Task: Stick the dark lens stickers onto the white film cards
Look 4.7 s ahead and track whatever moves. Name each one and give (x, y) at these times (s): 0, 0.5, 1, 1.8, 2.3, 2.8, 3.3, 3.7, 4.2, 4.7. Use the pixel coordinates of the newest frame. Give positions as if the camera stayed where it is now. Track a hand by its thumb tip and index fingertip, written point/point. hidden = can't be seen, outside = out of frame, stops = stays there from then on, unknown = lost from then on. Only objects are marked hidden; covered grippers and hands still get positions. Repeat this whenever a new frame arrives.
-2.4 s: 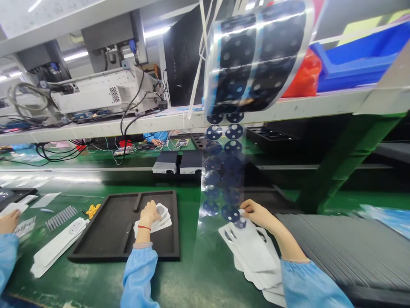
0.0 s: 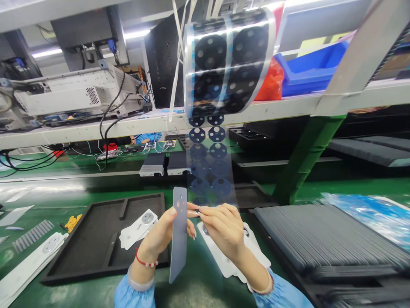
white film card: (179, 234) (187, 242) (177, 234) (210, 242) (213, 248) (213, 251) (212, 252) (207, 247) (215, 257) (210, 251)
dark round lens sticker: (198, 211) (197, 213) (198, 222) (209, 221) (209, 223) (208, 225) (207, 225) (204, 224) (209, 227) (206, 223)
left hand: (176, 205)/(196, 209) (195, 234)/(199, 211) (182, 220)/(193, 204) (207, 227)/(198, 214) (203, 235)/(200, 212) (206, 239)/(198, 212) (206, 240)/(198, 212) (195, 227)/(195, 216) (207, 229)/(201, 222) (196, 219)/(197, 216)
right hand: (205, 212)/(198, 219) (207, 211)/(201, 216) (205, 221)/(199, 230) (211, 218)/(219, 222) (213, 221)/(220, 227) (213, 223)/(220, 229) (210, 223)/(218, 230) (209, 224)/(212, 223) (215, 212)/(208, 212) (204, 219)/(209, 204)

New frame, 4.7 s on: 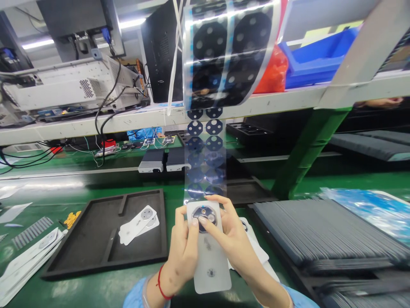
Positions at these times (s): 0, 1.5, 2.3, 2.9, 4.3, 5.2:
white film card: (209, 247) (238, 232) (241, 242) hidden hidden hidden
white film card: (137, 224) (144, 218) (180, 229) (180, 238) (206, 253) (204, 255)
dark round lens sticker: hidden (216, 211) (215, 212) (209, 211) (205, 223) (203, 224)
left hand: (194, 215)/(196, 212) (152, 215)/(146, 207) (178, 198)/(200, 207) (179, 206)/(197, 205) (205, 236)/(194, 198) (202, 238)/(195, 202)
right hand: (202, 216)/(208, 200) (223, 200)/(226, 201) (217, 213)/(207, 194) (224, 211)/(214, 212) (209, 218)/(211, 223) (208, 219)/(211, 224)

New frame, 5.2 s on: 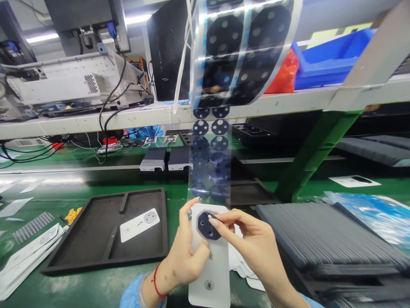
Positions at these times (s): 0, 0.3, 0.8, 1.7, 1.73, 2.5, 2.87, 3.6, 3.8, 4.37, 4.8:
white film card: (209, 256) (209, 255) (211, 248) (250, 225) (258, 223) (241, 237) (241, 237) hidden hidden hidden hidden
white film card: (140, 225) (140, 225) (140, 225) (140, 225) (140, 225) (142, 221) (152, 213) (193, 237) (197, 240) (199, 240) (191, 243)
dark round lens sticker: (209, 225) (209, 225) (207, 221) (248, 202) (255, 199) (221, 219) (221, 219) hidden hidden hidden hidden
dark round lens sticker: hidden hidden hidden hidden hidden hidden hidden (197, 195) (199, 197) (204, 201) hidden
clear backing strip of lens stickers: (210, 169) (210, 169) (210, 169) (210, 169) (210, 169) (210, 169) (210, 169) (210, 158) (213, 159) (211, 162) (215, 161)
left hand: (206, 239)/(199, 202) (205, 233)/(197, 201) (200, 226)/(192, 203) (167, 202)/(162, 185) (162, 200)/(157, 184) (153, 210)/(150, 208) (158, 190)/(157, 193) (194, 205)/(194, 209) (198, 209)/(197, 214) (202, 214)/(200, 220) (202, 212)/(199, 216)
right hand: (213, 220)/(215, 225) (213, 220)/(215, 226) (208, 216)/(233, 189) (246, 192)/(247, 182) (254, 187)/(254, 179) (228, 184)/(232, 184) (227, 187)/(236, 174) (206, 194)/(203, 183) (210, 196)/(204, 196) (211, 197)/(208, 192) (214, 204)/(206, 200)

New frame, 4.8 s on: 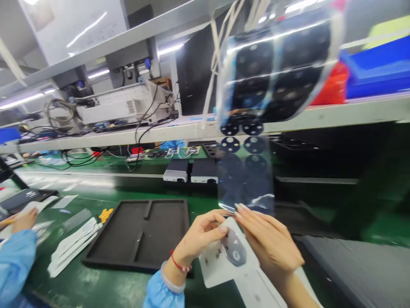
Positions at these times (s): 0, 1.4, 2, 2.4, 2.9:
white film card: (223, 255) (263, 256) (259, 252) (258, 253) (255, 250)
left hand: (231, 229)/(226, 234) (231, 226)/(239, 233) (231, 230)/(240, 234) (229, 230)/(241, 235) (229, 228)/(238, 232)
right hand: (244, 223)/(235, 217) (243, 225)/(263, 224) (242, 225)/(263, 227) stops

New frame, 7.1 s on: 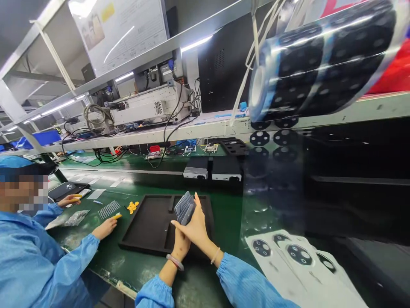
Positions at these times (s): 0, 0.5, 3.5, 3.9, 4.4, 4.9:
stack of white film cards: (184, 209) (191, 215) (189, 227) stops
white film card: hidden hidden (204, 222) (264, 227) (269, 228) (253, 216)
dark round lens sticker: hidden hidden hidden (285, 210) (283, 221) (280, 235)
clear backing strip of lens stickers: (272, 188) (272, 188) (272, 188) (276, 167) (288, 168) (288, 168)
right hand: (174, 220)/(194, 192) (182, 224)/(188, 199) (317, 224)/(348, 200) (284, 210)/(276, 197) (305, 221)/(292, 216) (289, 226)/(288, 232)

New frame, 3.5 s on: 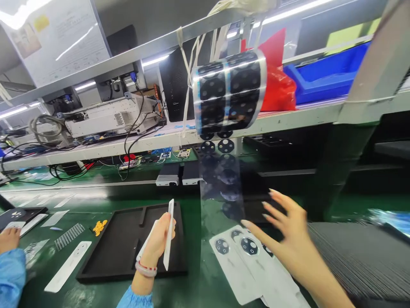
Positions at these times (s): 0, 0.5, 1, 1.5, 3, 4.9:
white film card: (169, 234) (213, 232) (215, 233) (203, 223) (232, 245) (272, 266)
dark round lens sticker: hidden (230, 212) (226, 224) (221, 238) (230, 224) (258, 242)
clear backing strip of lens stickers: (222, 186) (218, 176) (213, 180) stops
left hand: (170, 211)/(172, 223) (212, 213)/(212, 216) (209, 211)/(212, 218) (194, 205)/(196, 206) (219, 221)/(224, 209) unknown
right hand: (249, 222)/(269, 197) (228, 212)/(223, 201) (243, 220)/(232, 218) (225, 230)/(228, 234) (235, 224)/(240, 229) (270, 236)/(270, 232)

